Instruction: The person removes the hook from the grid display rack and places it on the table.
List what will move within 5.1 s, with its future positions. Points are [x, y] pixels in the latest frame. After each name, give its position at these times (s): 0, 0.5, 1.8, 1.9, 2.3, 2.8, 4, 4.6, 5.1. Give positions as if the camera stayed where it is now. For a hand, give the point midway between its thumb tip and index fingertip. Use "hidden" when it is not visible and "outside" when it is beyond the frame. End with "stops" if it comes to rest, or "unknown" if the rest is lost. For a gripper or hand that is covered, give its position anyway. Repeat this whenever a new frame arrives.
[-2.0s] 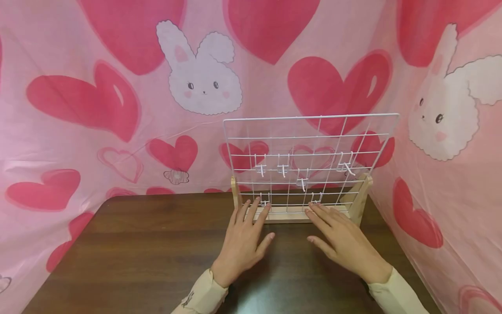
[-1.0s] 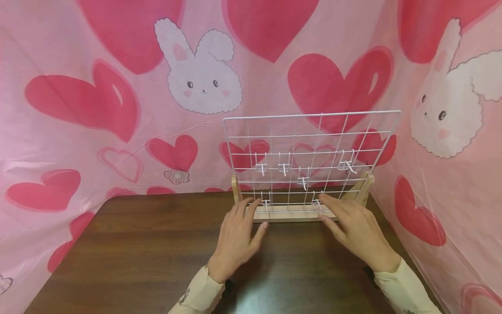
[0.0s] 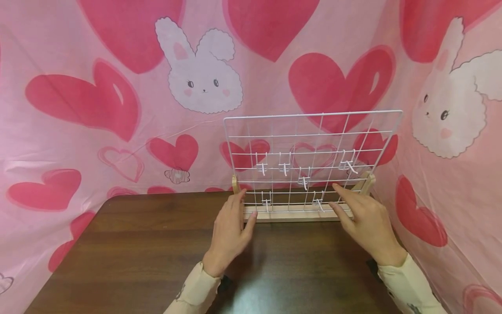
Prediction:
left hand: [251, 203] [244, 199] [236, 191] [234, 191] [231, 184] [232, 182] stops
right hand: [333, 196] [345, 190] [358, 175] [359, 174] [359, 173] [357, 171] [353, 168] stops

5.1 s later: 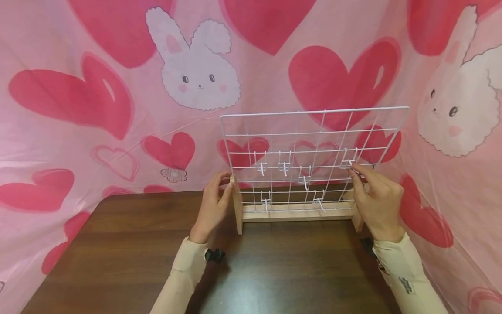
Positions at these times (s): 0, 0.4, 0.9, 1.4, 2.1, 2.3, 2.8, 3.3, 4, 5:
white metal hook: [350, 160] [349, 160] [352, 156] [348, 162] [333, 177] [332, 180] [323, 190] [317, 195] [307, 203] [296, 213]
right hand: [354, 169] [355, 167] [360, 165] [354, 173] [343, 186] [340, 190] [330, 199] [324, 204] [314, 210] [302, 221]

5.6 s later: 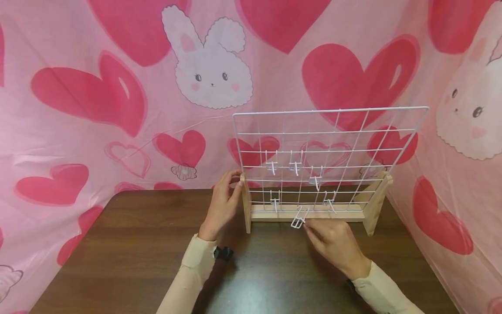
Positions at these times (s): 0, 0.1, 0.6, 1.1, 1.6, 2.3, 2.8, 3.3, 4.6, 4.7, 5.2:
white metal hook: [300, 220] [298, 221] [289, 229] [283, 234] [273, 237] [263, 241] stops
right hand: [307, 230] [307, 232] [300, 241] [295, 246] [284, 246] [272, 249] [273, 251] [274, 248] stops

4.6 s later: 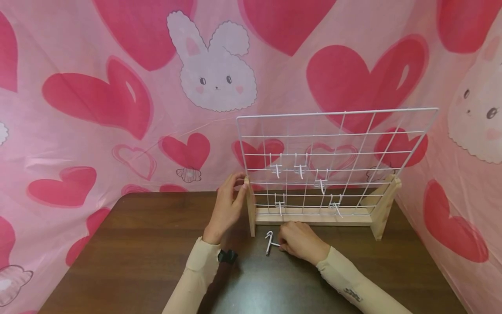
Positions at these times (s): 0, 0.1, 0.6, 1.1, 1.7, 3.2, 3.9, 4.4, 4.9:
right hand: [283, 251] [283, 251] [282, 253] [282, 255] [274, 247] [280, 192] [277, 180] stops

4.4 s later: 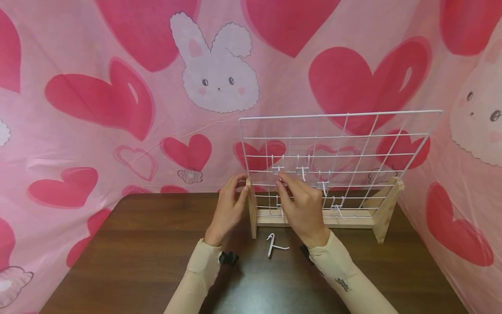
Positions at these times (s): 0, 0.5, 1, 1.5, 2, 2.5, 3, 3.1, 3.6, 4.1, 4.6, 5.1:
white metal hook: [278, 167] [277, 167] [275, 163] [276, 166] [269, 182] [269, 197] [276, 205] [278, 206] [286, 208] [294, 211] [296, 220] [297, 229]
right hand: [278, 179] [277, 179] [275, 177] [275, 181] [271, 195] [272, 212] [280, 220] [282, 222] [293, 223] [303, 224] [305, 229] [305, 237]

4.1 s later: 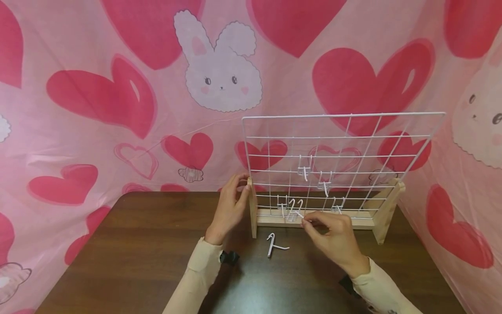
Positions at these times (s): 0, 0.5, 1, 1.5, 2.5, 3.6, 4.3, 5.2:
white metal hook: [295, 211] [297, 220] [298, 229] [295, 238] [296, 247] stops
right hand: [305, 224] [306, 229] [306, 237] [304, 243] [307, 252] [311, 254] [307, 254] [296, 234]

